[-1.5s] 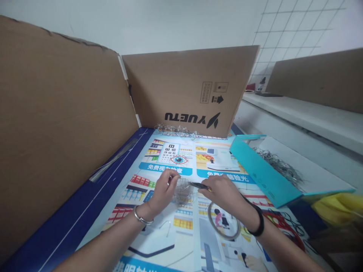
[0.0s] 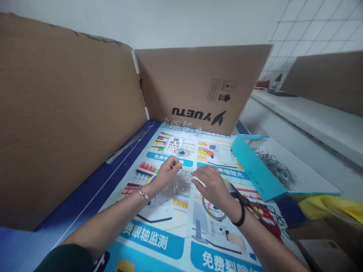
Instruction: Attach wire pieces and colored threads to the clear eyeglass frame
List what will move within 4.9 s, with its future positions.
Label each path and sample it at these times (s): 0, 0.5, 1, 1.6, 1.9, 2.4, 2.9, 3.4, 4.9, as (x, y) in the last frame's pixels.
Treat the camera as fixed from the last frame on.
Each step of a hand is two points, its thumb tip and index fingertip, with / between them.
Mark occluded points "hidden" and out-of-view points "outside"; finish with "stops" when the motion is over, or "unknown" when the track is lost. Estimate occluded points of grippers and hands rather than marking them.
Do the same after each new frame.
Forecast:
yellow-handled pliers: (213, 174) (223, 177) stops
thin silver wire frame: (181, 181) (190, 170) (190, 167) (187, 168) (186, 166) (188, 163) (188, 162) (188, 159) (186, 163)
left hand: (181, 164)/(180, 166) (192, 148)/(191, 150) (189, 147)/(188, 149) (189, 143)/(187, 146) (188, 142)/(185, 144) stops
right hand: (194, 179)/(192, 175) (207, 161)/(201, 156) (204, 167)/(198, 156) (198, 168)/(194, 158) (196, 165)/(194, 154) (197, 161)/(196, 158) (198, 153)/(199, 155) (200, 141)/(193, 143) (193, 148)/(190, 152)

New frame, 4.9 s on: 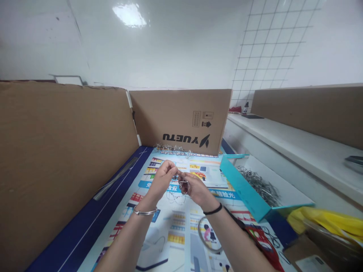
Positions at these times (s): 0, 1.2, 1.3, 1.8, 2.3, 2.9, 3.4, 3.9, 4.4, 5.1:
thin silver wire frame: (177, 190) (178, 192) (179, 192) (177, 187) (176, 183) stops
left hand: (177, 168)/(175, 170) (177, 168)/(176, 171) (178, 169)/(177, 172) (174, 165)/(173, 168) (170, 163)/(169, 165) stops
right hand: (182, 175)/(180, 179) (183, 184)/(176, 184) (182, 183)/(180, 187) (186, 177)/(189, 178) (186, 172)/(186, 179) (185, 172)/(186, 178) (186, 172)/(184, 174) (179, 178)/(177, 184) (179, 182)/(178, 184) (179, 179)/(178, 184)

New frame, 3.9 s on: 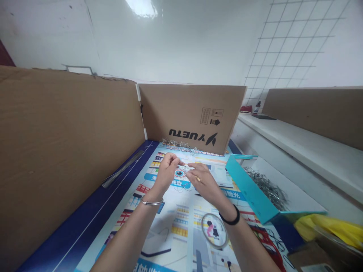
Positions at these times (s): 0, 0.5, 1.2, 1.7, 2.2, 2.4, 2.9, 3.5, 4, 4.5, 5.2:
thin silver wire frame: (181, 179) (181, 180) (181, 180) (181, 181) (180, 181) (180, 181) (180, 181) (178, 184) (195, 218) (183, 244) (180, 240)
left hand: (178, 159)/(178, 161) (178, 160)/(178, 162) (179, 159)/(178, 162) (179, 159)/(179, 161) (180, 159)/(179, 162) (180, 159)/(179, 162) (179, 158)/(179, 161) (178, 158)/(177, 162) (191, 191)/(190, 194) (174, 212)/(174, 216) (176, 216)/(177, 219)
right hand: (187, 174)/(184, 180) (186, 178)/(186, 180) (187, 175)/(186, 180) (187, 176)/(188, 183) (187, 178)/(189, 184) (188, 177)/(189, 183) (188, 179)/(189, 184) (192, 190)/(187, 190) (203, 216)/(202, 218) (200, 259)/(191, 245) (187, 252)/(178, 248)

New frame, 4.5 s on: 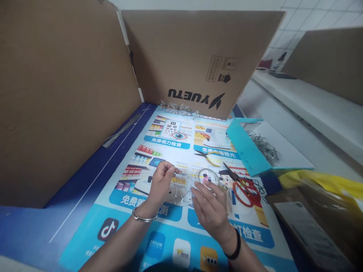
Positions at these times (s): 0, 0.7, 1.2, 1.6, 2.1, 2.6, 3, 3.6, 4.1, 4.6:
thin silver wire frame: (183, 189) (180, 186) (179, 187) (180, 186) (184, 181) (183, 182) (182, 181) (180, 179) (182, 182) (182, 182)
right hand: (196, 198)/(190, 190) (185, 193)/(178, 191) (182, 199)/(185, 198) (188, 191)/(187, 195) (195, 186)/(195, 173) (196, 183)/(194, 172) (206, 177)/(200, 168) (203, 162)/(201, 161) (191, 169)/(192, 174) (190, 171)/(191, 175)

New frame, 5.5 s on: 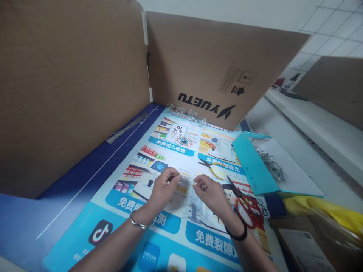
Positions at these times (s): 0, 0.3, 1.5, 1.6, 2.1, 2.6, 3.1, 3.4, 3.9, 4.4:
thin silver wire frame: (184, 193) (186, 193) (187, 194) (188, 194) (188, 195) (187, 197) (185, 200) stops
left hand: (179, 177)/(178, 177) (180, 180)/(183, 181) (184, 181)/(185, 180) (183, 182)/(184, 184) (180, 184)/(181, 187) (182, 184)/(183, 186) (182, 183)/(182, 186) (181, 183)/(182, 186) (183, 185)/(183, 187) (182, 183)/(183, 184)
right hand: (196, 186)/(195, 183) (198, 185)/(194, 185) (198, 188)/(194, 190) (198, 188)/(194, 191) (199, 187)/(196, 193) (197, 188)/(194, 192) (194, 188)/(190, 190) (193, 188)/(190, 191) stops

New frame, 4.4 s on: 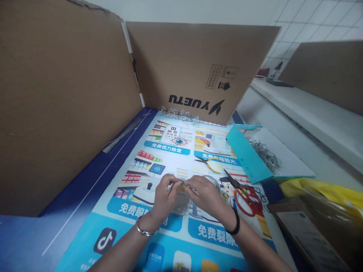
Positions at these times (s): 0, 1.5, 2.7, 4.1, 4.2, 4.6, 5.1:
yellow-handled pliers: (210, 163) (212, 159) (191, 180) (193, 180) stops
thin silver wire frame: (182, 199) (178, 190) (179, 194) stops
left hand: (178, 181)/(180, 183) (169, 177)/(173, 178) (170, 177)/(173, 179) (172, 176)/(172, 177) stops
right hand: (187, 187)/(184, 188) (215, 166)/(211, 160) (191, 184)/(192, 179) (192, 184)/(190, 181) stops

